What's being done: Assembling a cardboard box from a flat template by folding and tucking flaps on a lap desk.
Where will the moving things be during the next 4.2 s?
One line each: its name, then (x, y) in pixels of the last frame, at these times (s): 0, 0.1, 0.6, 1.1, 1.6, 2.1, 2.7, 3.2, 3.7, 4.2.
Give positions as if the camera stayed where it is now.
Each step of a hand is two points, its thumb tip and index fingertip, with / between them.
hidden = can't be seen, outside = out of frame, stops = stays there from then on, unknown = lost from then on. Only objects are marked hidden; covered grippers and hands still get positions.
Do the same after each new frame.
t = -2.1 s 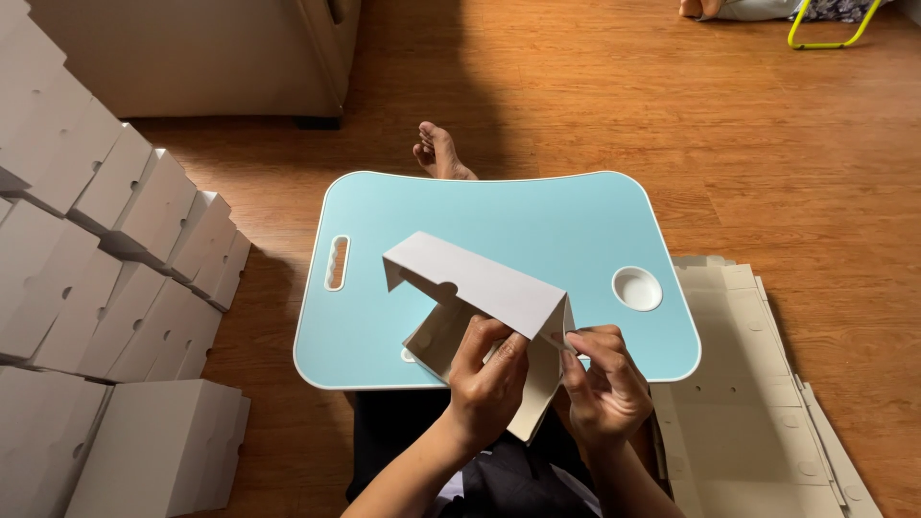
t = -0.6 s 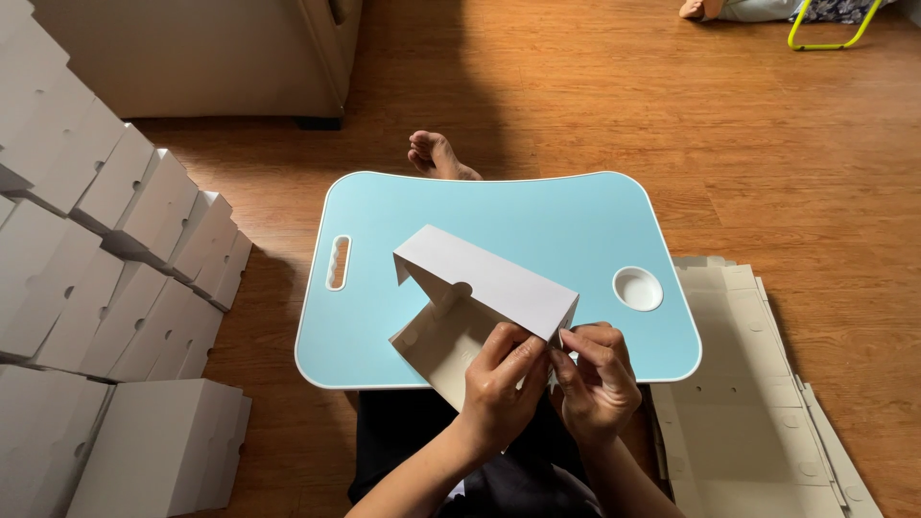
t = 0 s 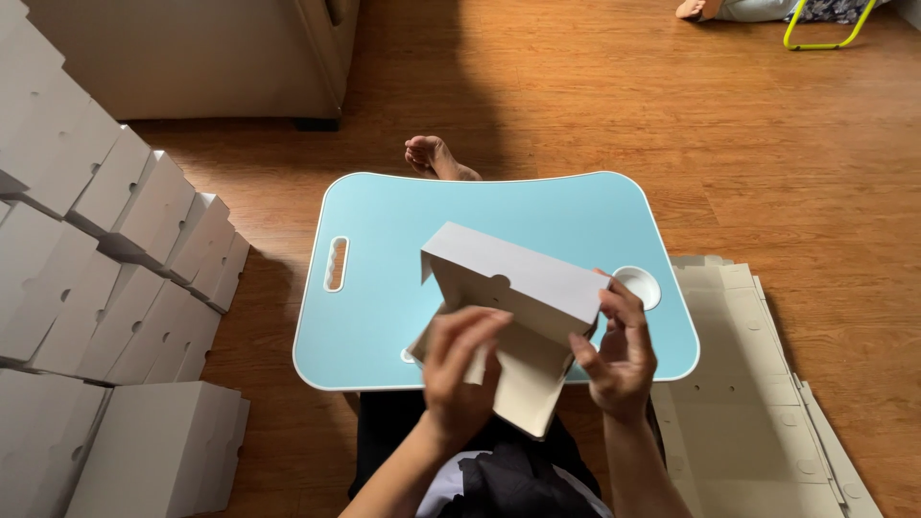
white cardboard box: (511, 324) (521, 325) (552, 328) (568, 346) (573, 342) (584, 339) (582, 334) (590, 341) (592, 343) (604, 350)
left hand: (486, 334)/(502, 316) (445, 318)/(434, 298) (492, 314)/(462, 256) (521, 341)/(501, 313) (521, 361)/(527, 356) (521, 359)/(535, 363) (508, 350)/(515, 335) (526, 348)/(520, 337) (528, 348)/(523, 337) (530, 350)/(526, 330)
right hand: (576, 338)/(604, 295) (592, 333)/(617, 291) (628, 309)/(650, 268) (535, 416)/(561, 350) (596, 364)/(589, 370) (584, 357)/(601, 395) (557, 349)/(577, 375) (544, 362)/(555, 361) (556, 365)/(551, 350) (547, 361)/(550, 336)

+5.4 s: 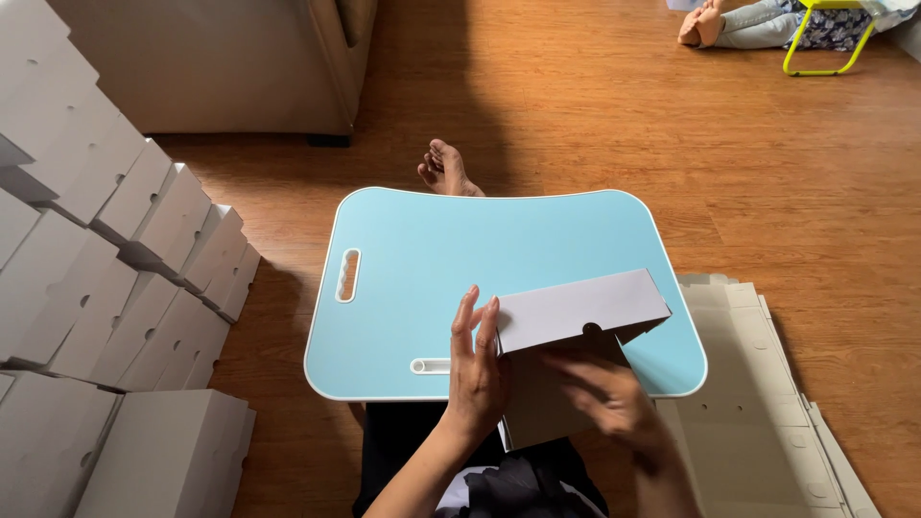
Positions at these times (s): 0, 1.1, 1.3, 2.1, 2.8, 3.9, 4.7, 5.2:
white cardboard box: (573, 350) (538, 343) (539, 342) (527, 365) (520, 362) (520, 352) stops
left hand: (475, 352)/(494, 305) (460, 340)/(455, 294) (450, 333)/(457, 292) (439, 337)/(457, 313) (431, 349)/(447, 304) (452, 394)/(459, 355) (511, 389)/(459, 347) (480, 379)/(459, 341)
right hand: (567, 393)/(552, 360) (595, 327)/(587, 332) (595, 321)/(580, 325) (581, 350)/(576, 309) (576, 437)/(583, 384) (578, 396)/(613, 354) (575, 390)/(582, 388) (583, 385)/(583, 389)

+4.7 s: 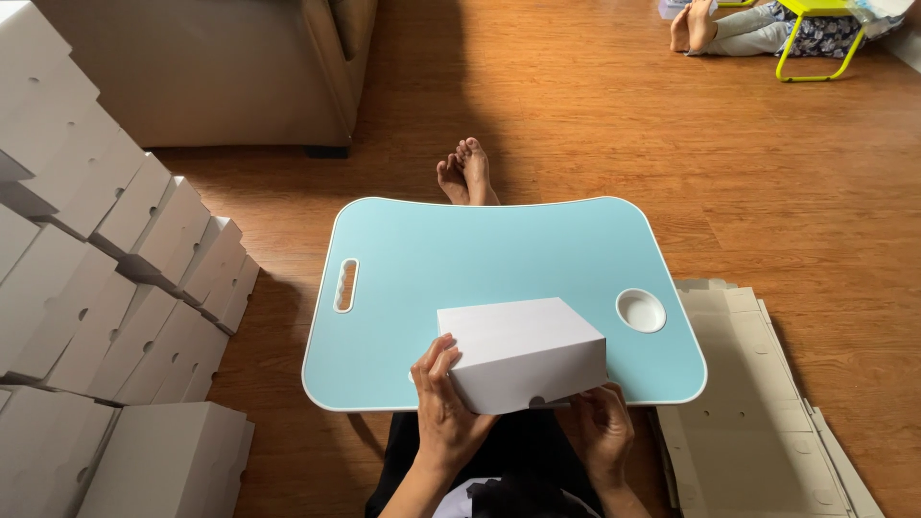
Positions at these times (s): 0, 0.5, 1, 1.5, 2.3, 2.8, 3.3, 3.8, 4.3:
white cardboard box: (520, 354) (519, 353) (507, 349) (503, 347) (501, 350) (499, 349) stops
left hand: (511, 397)/(458, 355) (479, 388)/(458, 349) (418, 389)/(430, 329) (408, 371)/(413, 321) (400, 377)/(420, 337) (409, 387)/(419, 337) (413, 372)/(417, 349) (412, 371)/(418, 348) (449, 373)/(437, 334)
right hand: (575, 397)/(582, 395) (583, 392)/(583, 396) (574, 403)/(605, 358) (581, 363)/(591, 330) (579, 368)/(576, 341) (586, 368)/(578, 340) (564, 377)/(566, 354) (568, 389)/(583, 348) (531, 392)/(530, 359)

